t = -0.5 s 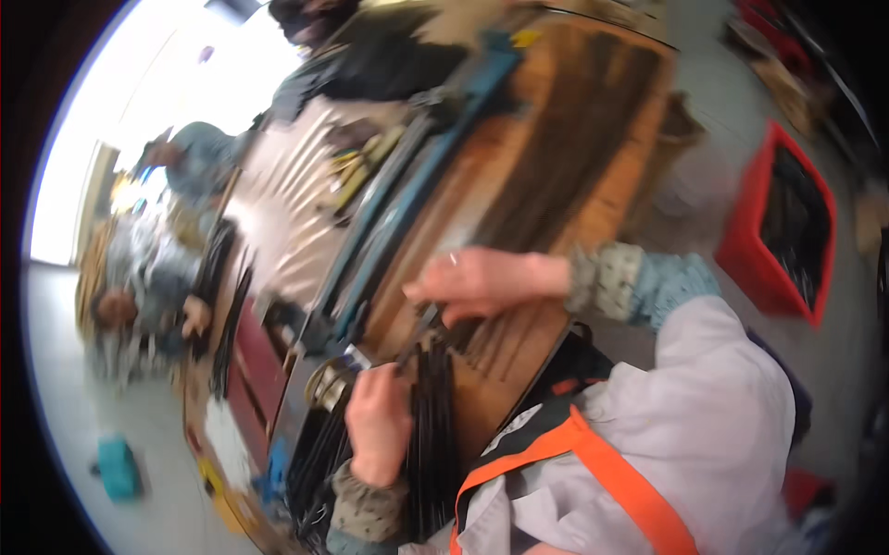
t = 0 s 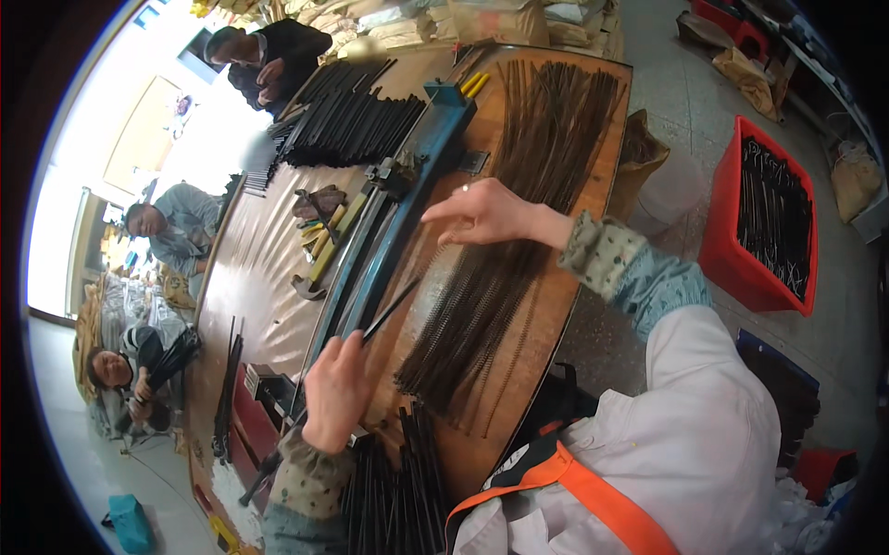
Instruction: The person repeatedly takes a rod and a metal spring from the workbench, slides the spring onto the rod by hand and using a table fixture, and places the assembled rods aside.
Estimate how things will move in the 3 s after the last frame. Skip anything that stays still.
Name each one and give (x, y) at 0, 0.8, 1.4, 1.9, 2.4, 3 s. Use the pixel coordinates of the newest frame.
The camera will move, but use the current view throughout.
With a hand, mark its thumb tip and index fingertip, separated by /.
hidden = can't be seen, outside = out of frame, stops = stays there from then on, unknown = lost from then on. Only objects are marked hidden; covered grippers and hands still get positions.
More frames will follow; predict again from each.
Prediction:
black rod: (338, 372) (361, 363) (301, 431) (295, 448) (239, 498) (263, 524)
long metal coil spring: hidden (477, 194) (404, 279) (358, 311) (230, 346) (217, 406)
left hand: (361, 354)/(358, 334) (386, 361)/(380, 330) (326, 402)/(317, 377) (314, 424)/(305, 400) (236, 478)/(223, 466) (266, 523)/(256, 517)
right hand: (445, 241)/(431, 220) (473, 182)/(471, 174) (414, 283)/(404, 273) (378, 305)/(354, 304) (333, 318)/(333, 316) (292, 433)/(294, 425)

